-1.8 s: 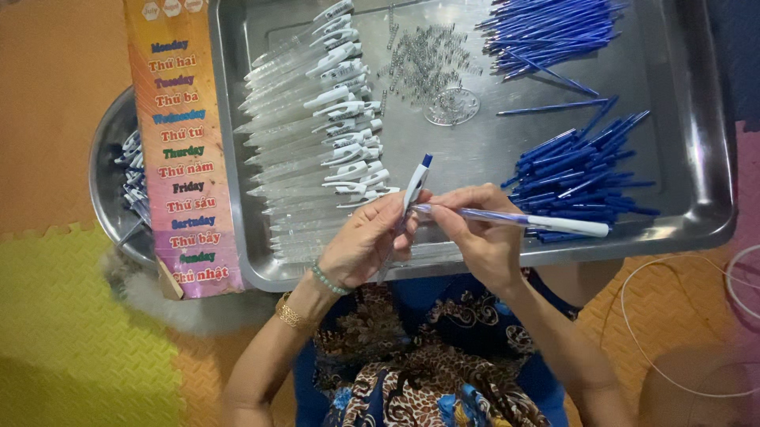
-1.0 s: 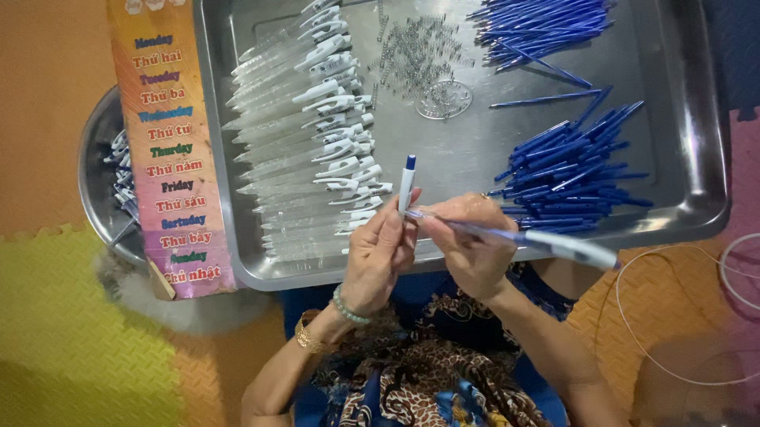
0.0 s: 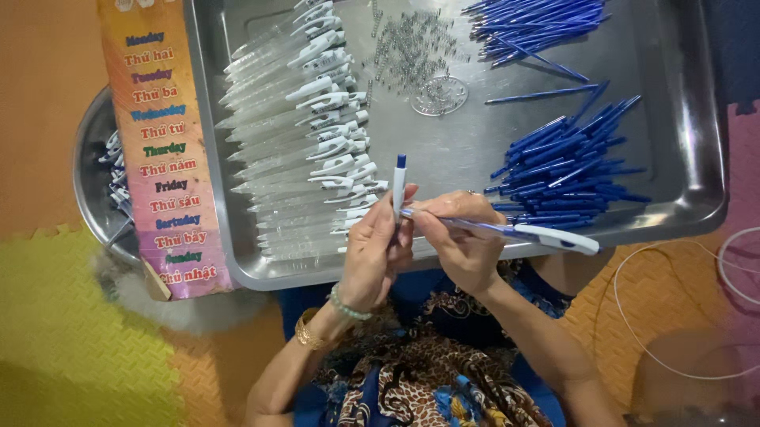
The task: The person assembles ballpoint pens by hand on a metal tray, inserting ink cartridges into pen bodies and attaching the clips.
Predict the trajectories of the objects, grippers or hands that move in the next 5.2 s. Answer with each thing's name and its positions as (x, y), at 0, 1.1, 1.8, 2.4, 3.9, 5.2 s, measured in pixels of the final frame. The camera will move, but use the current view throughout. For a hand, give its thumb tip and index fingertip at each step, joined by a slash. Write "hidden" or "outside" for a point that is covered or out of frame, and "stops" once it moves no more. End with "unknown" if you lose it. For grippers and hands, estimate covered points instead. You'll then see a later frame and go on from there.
assembled blue and white ballpoint pen: (501, 230) (504, 166) (460, 227) (608, 144) (574, 41) (524, 65)
blue plastic pen plunger: (401, 161) (445, 177) hidden hidden hidden hidden
thin blue ink cartridge: hidden hidden hidden (470, 176) (494, 68) hidden
left hand: (389, 206)/(413, 184) (407, 198)/(416, 230) (410, 193)/(399, 234) (405, 194)/(424, 206) (369, 64)/(353, 86) (161, 89)/(168, 74)
right hand: (404, 213)/(424, 212) (450, 179)/(431, 171) (443, 188)/(448, 195) (584, 138)/(604, 175) (547, 49)/(540, 60) (528, 73)/(530, 58)

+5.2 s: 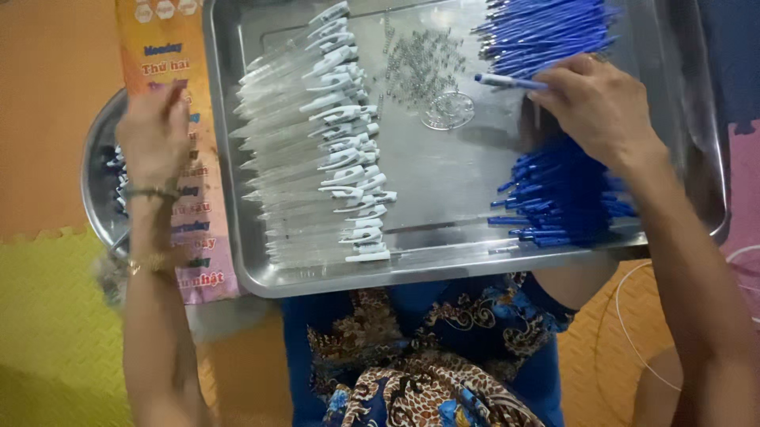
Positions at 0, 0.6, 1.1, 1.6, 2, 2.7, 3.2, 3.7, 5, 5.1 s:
assembled blue and white ballpoint pen: (532, 85) (537, 90) (539, 91) (537, 91) (538, 94) (536, 98) (548, 87) (503, 182) (540, 276) (534, 280)
clear pen body with white clip: hidden hidden hidden hidden hidden (211, 178) (199, 154) (168, 187) (413, 260) (414, 258)
left hand: (179, 99)/(186, 85) (231, 188)/(229, 153) (230, 220)/(219, 166) (245, 259)/(230, 192) (250, 244)/(244, 196) (204, 219)/(200, 205) (191, 182)/(180, 178) (128, 198)/(94, 188) (404, 252)/(428, 225) (408, 249)/(430, 227)
right hand: (536, 93)/(538, 79) (542, 99)/(541, 88) (540, 102)/(544, 88) (542, 104)/(544, 90) (542, 105)/(543, 91) (543, 106)/(545, 97) (548, 101)/(548, 85) (490, 157)/(476, 131) (448, 258)/(460, 254) (434, 260)/(449, 256)

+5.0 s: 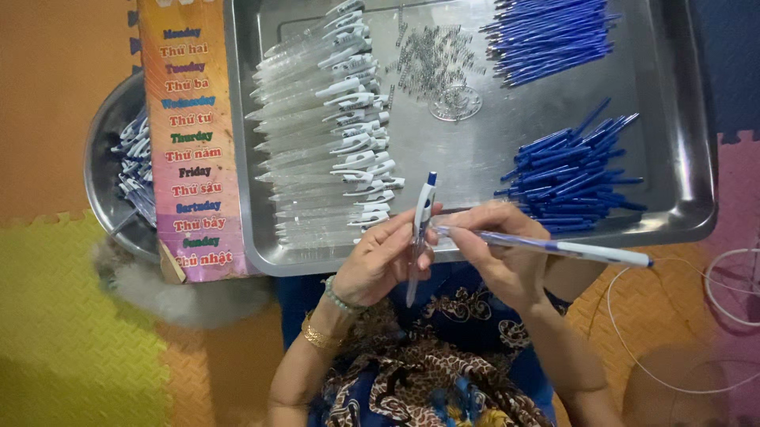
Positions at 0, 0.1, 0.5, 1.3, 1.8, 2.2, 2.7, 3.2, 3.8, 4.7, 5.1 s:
assembled blue and white ballpoint pen: (543, 246) (537, 250) (534, 252) (496, 313) (537, 182) (566, 97) (614, 122) (510, 87) (573, 72) (553, 84) (610, 66)
clear pen body with white clip: (419, 237) (419, 237) (421, 240) (427, 232) (439, 236) (430, 221) (415, 205) (401, 155) (384, 98) (441, 103) (405, 78)
blue plastic pen plunger: hidden hidden hidden hidden (464, 204) (480, 161) hidden hidden hidden hidden hidden
thin blue ink cartridge: hidden hidden hidden hidden hidden hidden hidden hidden (491, 105) (485, 114) (529, 92)
left hand: (411, 228)/(434, 205) (414, 227)/(435, 208) (420, 233)/(434, 208) (420, 238)/(431, 210) (433, 232)/(455, 217) (428, 219)/(453, 202) (419, 212)/(440, 193) (436, 119)/(406, 137) (384, 107)/(387, 99) (447, 117)/(426, 112) (413, 78)/(392, 89)
right hand: (455, 230)/(467, 226) (442, 232)/(457, 228) (441, 234)/(454, 233) (428, 252)/(433, 257) (474, 189)/(455, 179) (512, 121)/(499, 146) (603, 138)/(607, 126) (472, 108)/(444, 119) (530, 107)/(519, 114) (526, 105)/(524, 125) (577, 91)/(573, 105)

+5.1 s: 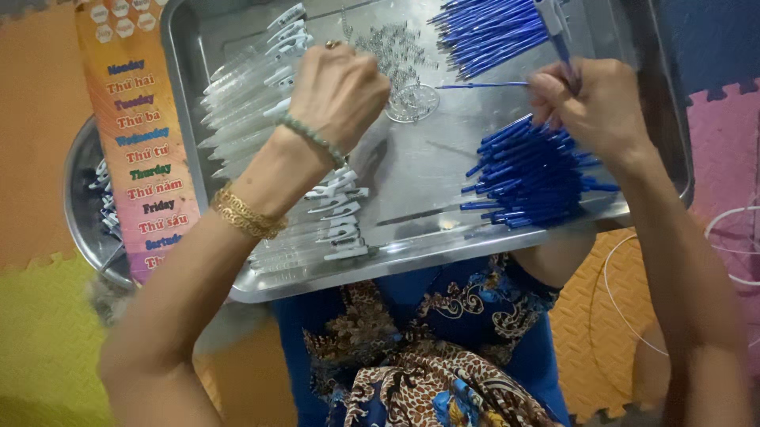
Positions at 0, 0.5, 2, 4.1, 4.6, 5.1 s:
assembled blue and white ballpoint pen: (562, 50) (553, 18) (669, 5) (689, 0) (675, 10) (554, 62)
clear pen body with white clip: (354, 87) (295, 59) hidden hidden hidden hidden
blue and white ballpoint pen: hidden hidden hidden (175, 125) (176, 144) (181, 174)
large steel tray: (430, 121) (430, 121) (482, 100) (462, 109) (459, 102) (434, 107)
left hand: (365, 85)/(344, 100) (303, 59)/(295, 57) (238, 134)/(227, 93) (196, 150)/(185, 125) (188, 167)/(176, 164) (104, 158)/(110, 131)
right hand: (532, 79)/(531, 94) (535, 33)/(553, 49) (681, 28)/(675, 5) (669, 30)/(654, 34) (667, 28)/(662, 32) (661, 71)/(640, 60)

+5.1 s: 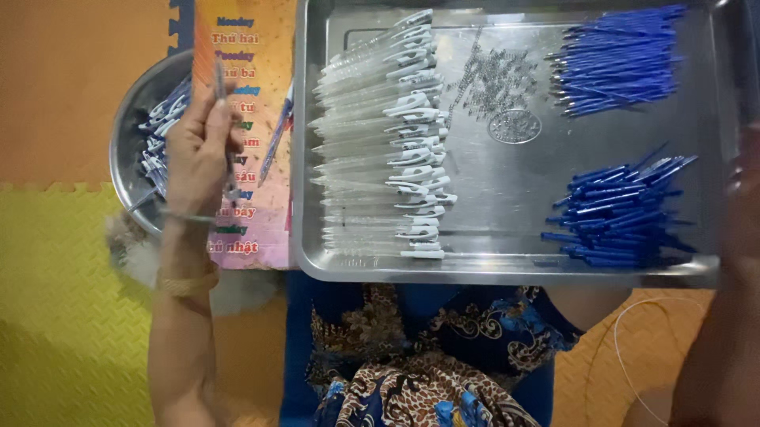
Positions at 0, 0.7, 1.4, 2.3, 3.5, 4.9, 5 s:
assembled blue and white ballpoint pen: (636, 120) (467, 147) (550, 115) (605, 122) (580, 203) (579, 228) (591, 202)
clear pen body with white clip: (226, 125) (379, 135) (422, 184) (453, 204) (451, 201) (463, 196) (463, 196)
large steel tray: (526, 134) (538, 146) stops
blue plastic pen plunger: hidden (386, 211) hidden (491, 143) (476, 138) (495, 133) (498, 134)
left hand: (223, 104)/(233, 80) (380, 123)/(389, 98) (397, 216)/(413, 174) (455, 207)/(478, 192) (461, 209)/(476, 174) (472, 200)/(484, 160) (475, 200)/(487, 163)
right hand: (753, 152)/(731, 138) (474, 162)/(470, 143) (504, 156)/(502, 158) (599, 124)/(533, 132) (486, 187)/(499, 186) (485, 182)/(503, 187) (493, 179)/(507, 180)

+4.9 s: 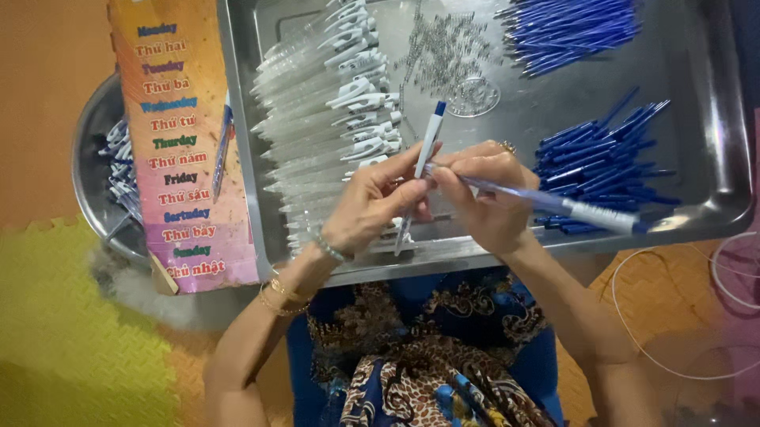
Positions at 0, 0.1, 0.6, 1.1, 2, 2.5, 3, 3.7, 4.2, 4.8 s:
assembled blue and white ballpoint pen: (537, 199) (547, 170) (531, 210) (557, 178) (541, 187) (541, 191) (529, 209) (489, 180) (497, 190) (686, 119)
clear pen body with white clip: (418, 180) (418, 180) (427, 176) (416, 173) (424, 186) (425, 186) (418, 193) (410, 187) (412, 180) (406, 145)
blue plastic pen plunger: (441, 108) (443, 109) (439, 103) (434, 104) (436, 116) (437, 117) (440, 130) hidden hidden (655, 115)
left hand: (428, 184)/(435, 139) (430, 184)/(439, 141) (445, 176)/(450, 138) (419, 163)/(437, 138) (427, 174)/(446, 149) (428, 177)/(446, 153) (427, 187)/(437, 154) (427, 190)/(446, 178) (438, 182)/(447, 174) (430, 153)/(434, 143)
right hand: (433, 164)/(453, 167) (444, 159)/(458, 158) (440, 162)/(453, 172) (448, 161)/(465, 162) (447, 169)/(459, 167) (448, 170)/(459, 168) (446, 188)/(455, 194) (464, 157)/(470, 168) (473, 159)/(485, 182) (644, 116)/(631, 160)

